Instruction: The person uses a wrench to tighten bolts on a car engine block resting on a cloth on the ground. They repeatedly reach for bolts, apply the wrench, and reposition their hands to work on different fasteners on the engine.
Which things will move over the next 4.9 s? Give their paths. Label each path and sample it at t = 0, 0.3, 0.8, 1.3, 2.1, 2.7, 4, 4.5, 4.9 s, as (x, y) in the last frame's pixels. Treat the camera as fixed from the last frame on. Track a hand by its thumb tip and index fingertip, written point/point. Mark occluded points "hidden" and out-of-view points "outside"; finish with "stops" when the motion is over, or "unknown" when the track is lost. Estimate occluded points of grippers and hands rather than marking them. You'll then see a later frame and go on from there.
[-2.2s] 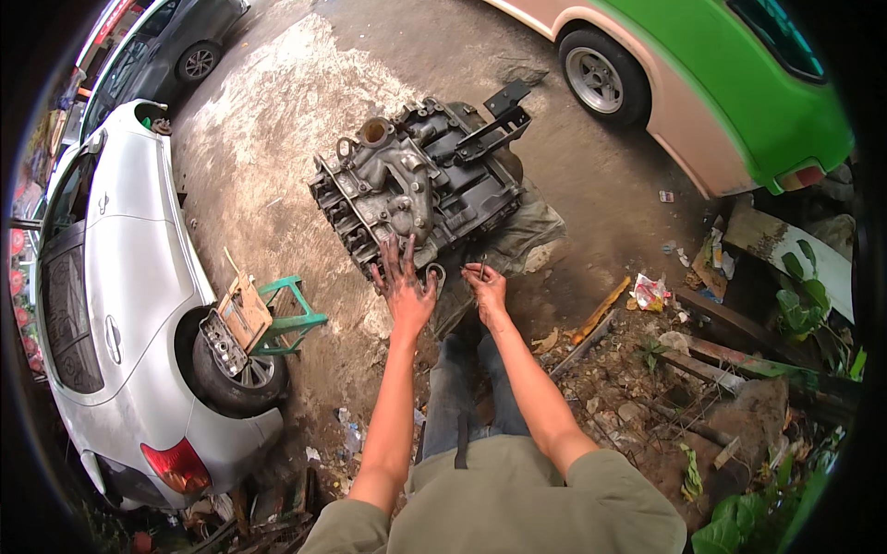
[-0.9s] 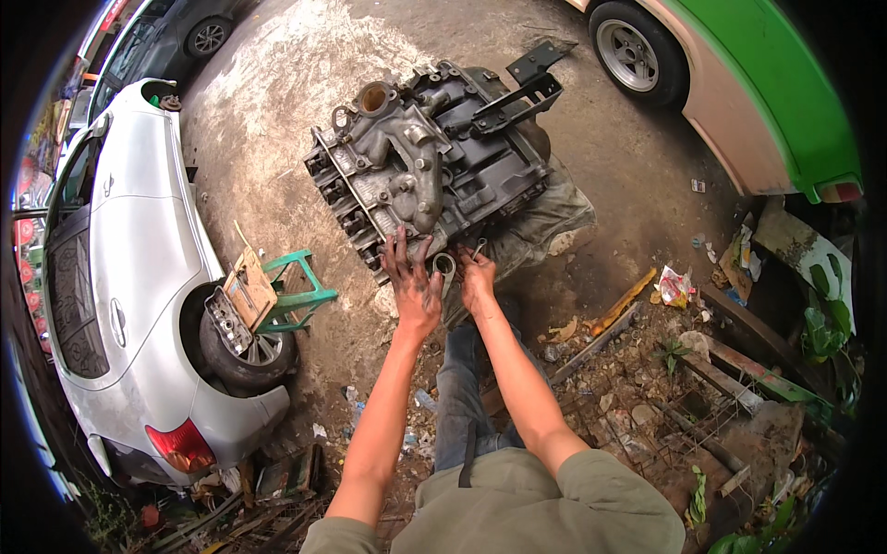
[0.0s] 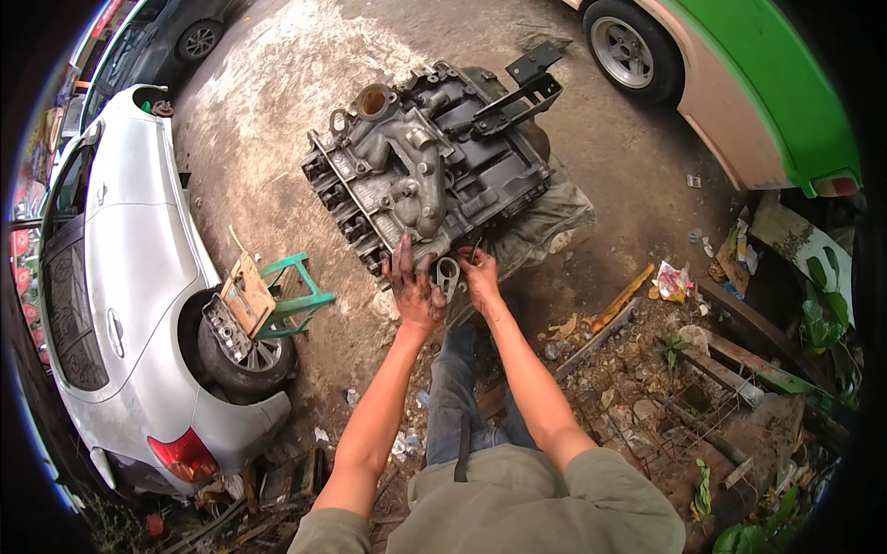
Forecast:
small metal wrench: (471, 253) (468, 273) (464, 264) (464, 256) (463, 263) (473, 250) (465, 262) (477, 252) (480, 241)
right hand: (460, 249)/(455, 252) (469, 251)/(457, 257) (457, 259)/(457, 254) (457, 252)/(456, 248) (451, 263)/(448, 256) (477, 262)/(471, 249) (455, 262)/(457, 251) (472, 256)/(472, 250) (474, 252)/(471, 245)

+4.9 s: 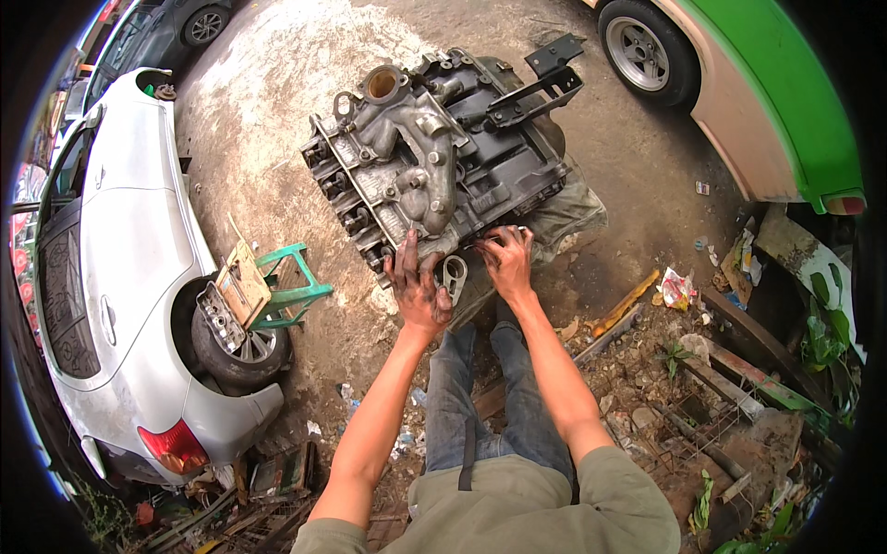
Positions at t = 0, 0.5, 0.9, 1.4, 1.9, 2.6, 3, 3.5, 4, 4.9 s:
small metal wrench: (488, 240) (485, 248) (484, 254) (492, 240) (495, 239) (499, 238) (498, 238) (490, 251) (476, 269) (493, 241)
right hand: (481, 250)/(478, 243) (451, 267)/(452, 257) (478, 258)/(483, 255) (479, 251)/(486, 241) (457, 264)/(456, 258) (481, 254)/(484, 244) (482, 256)/(481, 245) (478, 256)/(477, 247) (469, 268)/(469, 261) (480, 252)/(481, 242)

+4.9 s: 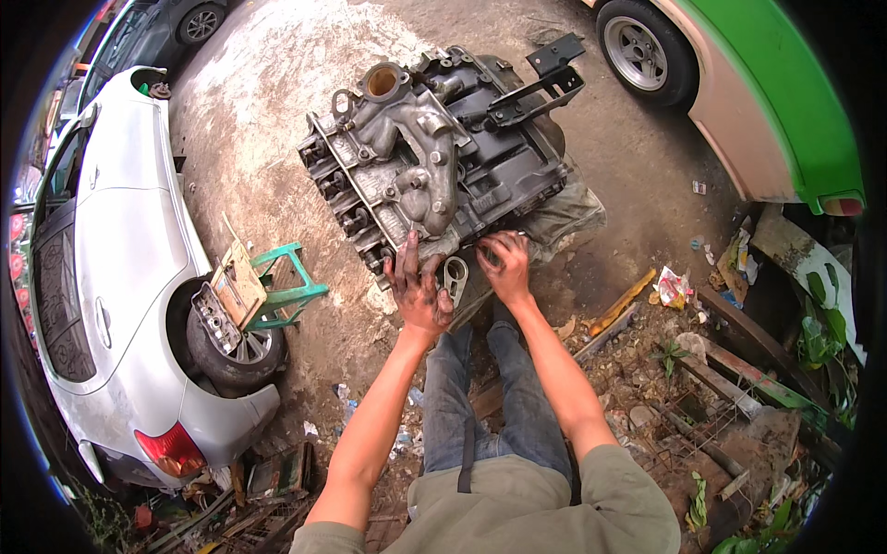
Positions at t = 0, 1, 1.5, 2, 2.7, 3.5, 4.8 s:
small metal wrench: (492, 241) (493, 239) (493, 241) (492, 243) (485, 260) (486, 250) (487, 243)

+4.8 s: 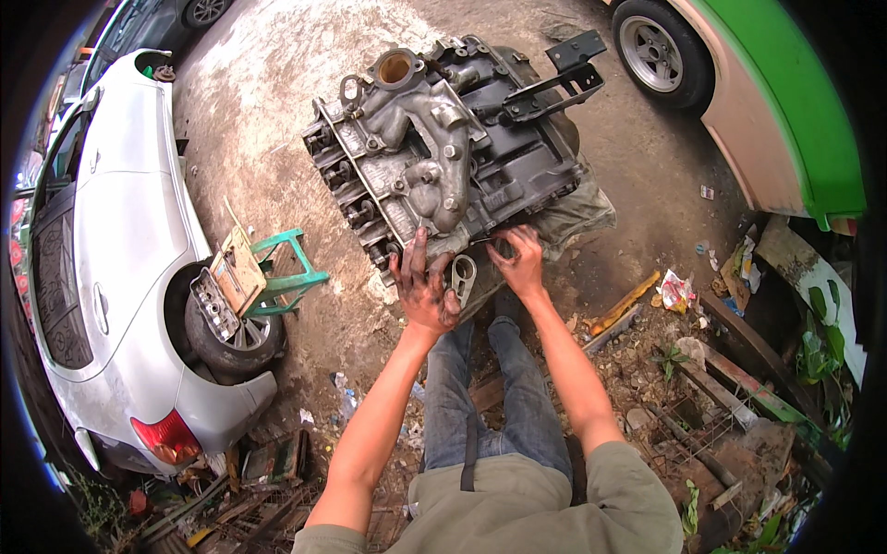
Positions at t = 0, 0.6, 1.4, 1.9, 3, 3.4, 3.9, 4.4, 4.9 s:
small metal wrench: (495, 240) (485, 267) (494, 240) stops
right hand: (492, 246)/(495, 239) (479, 270)/(476, 263) (493, 250)/(493, 241) (491, 249)/(495, 238) (499, 255)/(500, 247) (497, 246)/(499, 236) (501, 245)/(501, 235) (454, 272)/(450, 261) (499, 253)/(497, 245)

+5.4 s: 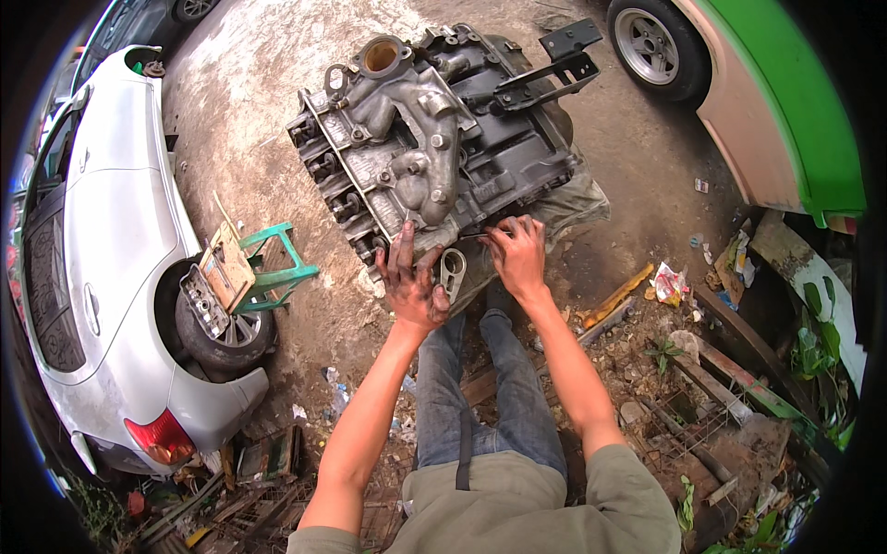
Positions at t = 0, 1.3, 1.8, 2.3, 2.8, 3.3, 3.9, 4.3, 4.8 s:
right hand: (486, 242)/(490, 231) (478, 239)/(483, 233) (481, 240)/(491, 234) (479, 241)/(493, 236) (487, 242)/(498, 238) (484, 245)/(497, 242) (477, 242)/(498, 240) (486, 243)/(506, 241) (490, 231)/(511, 229)

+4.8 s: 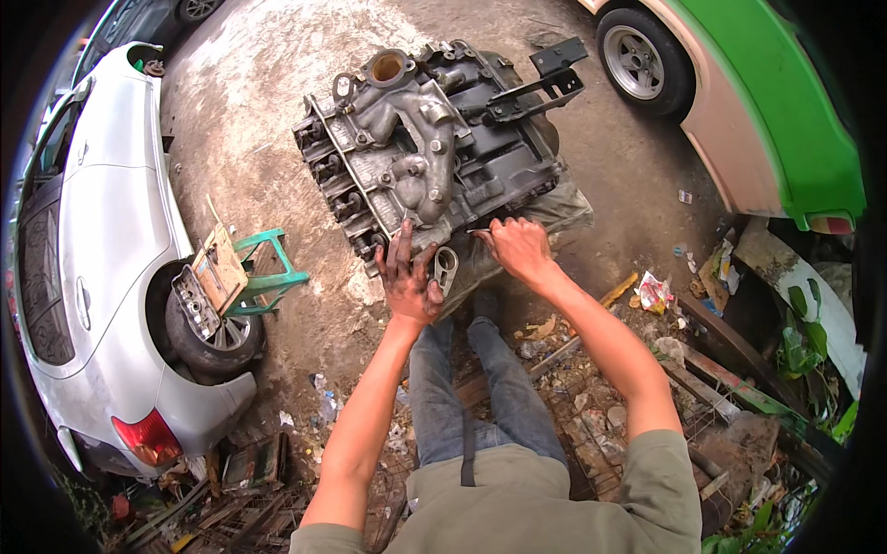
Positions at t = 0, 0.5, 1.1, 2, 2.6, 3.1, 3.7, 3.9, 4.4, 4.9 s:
right hand: (479, 235)/(500, 233) (481, 235)/(502, 235) (465, 241)/(464, 245) (484, 232)/(497, 226) (496, 247)/(495, 235) (488, 237)/(485, 229) (478, 236)/(476, 241) (493, 233)/(490, 229) stops

